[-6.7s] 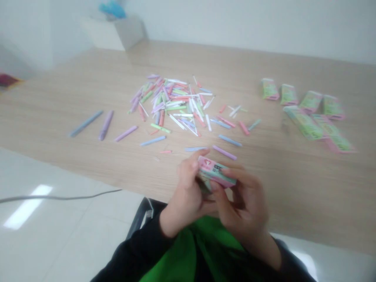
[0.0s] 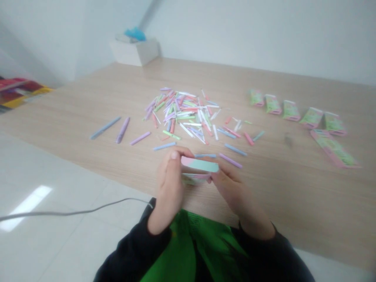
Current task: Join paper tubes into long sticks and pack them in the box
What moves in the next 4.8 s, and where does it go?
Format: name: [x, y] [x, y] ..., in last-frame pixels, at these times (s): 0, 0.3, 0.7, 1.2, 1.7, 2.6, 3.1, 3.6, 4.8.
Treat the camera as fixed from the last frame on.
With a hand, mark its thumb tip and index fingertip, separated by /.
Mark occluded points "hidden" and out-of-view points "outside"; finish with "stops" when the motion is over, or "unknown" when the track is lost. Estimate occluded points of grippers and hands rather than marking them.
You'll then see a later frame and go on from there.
long pink and green carton: [199, 169] [202, 169] [203, 169] [196, 171] [191, 185] [20, 176] [28, 178] [59, 167] [192, 188]
long blue pen: [106, 128] [106, 128] [106, 128] [106, 128] [106, 128] [106, 128] [128, 122] [149, 117] [220, 117]
long purple pen: [123, 130] [123, 130] [123, 130] [123, 130] [123, 130] hidden hidden [124, 106] hidden
left hand: [174, 151]/[191, 160] [180, 162]/[200, 167] [186, 175]/[212, 155] [185, 182]/[209, 168] [190, 203]/[198, 153] outside/[4, 156] outside/[25, 161] outside/[65, 147] [183, 163]/[211, 163]
right hand: [209, 168]/[195, 171] [212, 163]/[197, 171] [213, 157]/[197, 150] [209, 198]/[192, 183] [200, 185]/[191, 185] unknown

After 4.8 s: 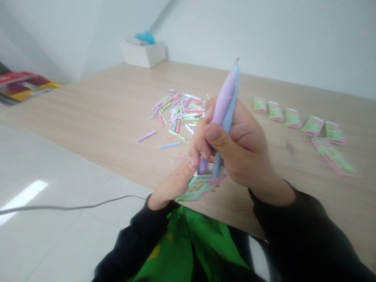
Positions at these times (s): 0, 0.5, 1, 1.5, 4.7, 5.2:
long pink and green carton: [201, 184] [200, 183] [200, 182] [199, 172] [111, 126] [111, 126]
long blue pen: [228, 119] [232, 115] [214, 136] [207, 172] hidden hidden
long purple pen: [219, 118] [203, 114] [185, 134] [196, 150] hidden hidden
right hand: [202, 122]/[207, 123] [199, 110]/[204, 118] [189, 142]/[191, 151] [206, 165]/[200, 163] unknown

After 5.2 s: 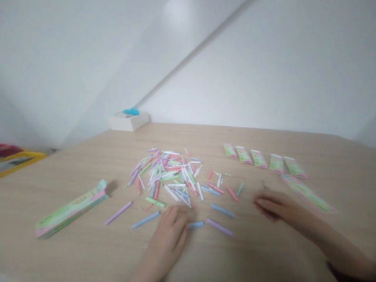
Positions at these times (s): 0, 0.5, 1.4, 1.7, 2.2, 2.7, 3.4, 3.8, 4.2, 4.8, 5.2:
white tube: [200, 191] [200, 191] [194, 208] [197, 210] [209, 207] [212, 235] [210, 231] [247, 228] [272, 225] [268, 231] [268, 231]
short blue tube: [194, 225] [194, 225] [197, 220] [199, 219] [185, 211] stops
left hand: [184, 225]/[193, 224] [182, 231]/[190, 233] [197, 215]/[199, 215] [199, 219]/[203, 219] [170, 220]/[177, 221] [170, 225]/[176, 226] [164, 225]/[170, 225] [149, 229]/[153, 225] [149, 234]/[151, 232] [168, 240]/[175, 237] [200, 228]/[205, 239]

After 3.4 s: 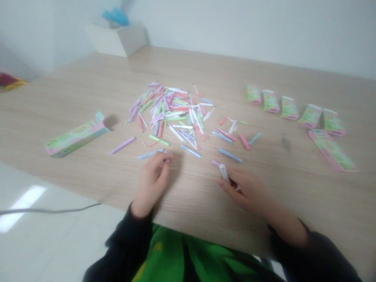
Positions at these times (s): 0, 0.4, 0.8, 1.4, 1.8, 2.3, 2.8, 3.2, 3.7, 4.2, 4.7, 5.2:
white tube: [224, 174] [264, 175] [288, 175] [295, 183] stops
thin white refill stick: hidden hidden hidden [235, 126] [235, 126] [237, 127] [239, 128] [234, 151] [217, 173] [221, 174] [219, 175] [212, 179]
left hand: [168, 160]/[175, 161] [154, 162]/[158, 159] [154, 166]/[156, 164] [173, 173]/[179, 172] [209, 169]/[212, 178] [209, 176]/[206, 190] [209, 178]/[214, 179] [207, 173]/[214, 169] [211, 176]/[213, 178] [212, 177]/[215, 178] [212, 179]/[215, 178] [213, 180]/[215, 175]

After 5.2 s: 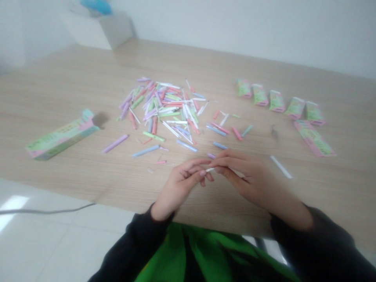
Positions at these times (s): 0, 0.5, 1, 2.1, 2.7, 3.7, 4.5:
white tube: [281, 167] [281, 167] [300, 169] [270, 180] [215, 168] [181, 155] [174, 150]
thin white refill stick: [210, 169] [218, 174] [258, 180] hidden hidden hidden hidden
left hand: [210, 171]/[212, 166] [216, 170]/[214, 169] [261, 182]/[254, 178] [253, 178]/[253, 179] [223, 163]/[220, 166] [184, 152]/[187, 157] [178, 150]/[180, 158]
right hand: [219, 165]/[210, 172] [223, 174]/[212, 178] [309, 182]/[297, 181] [280, 178]/[269, 180] [233, 159]/[227, 143] [235, 129]/[228, 130] [201, 104]/[205, 100]

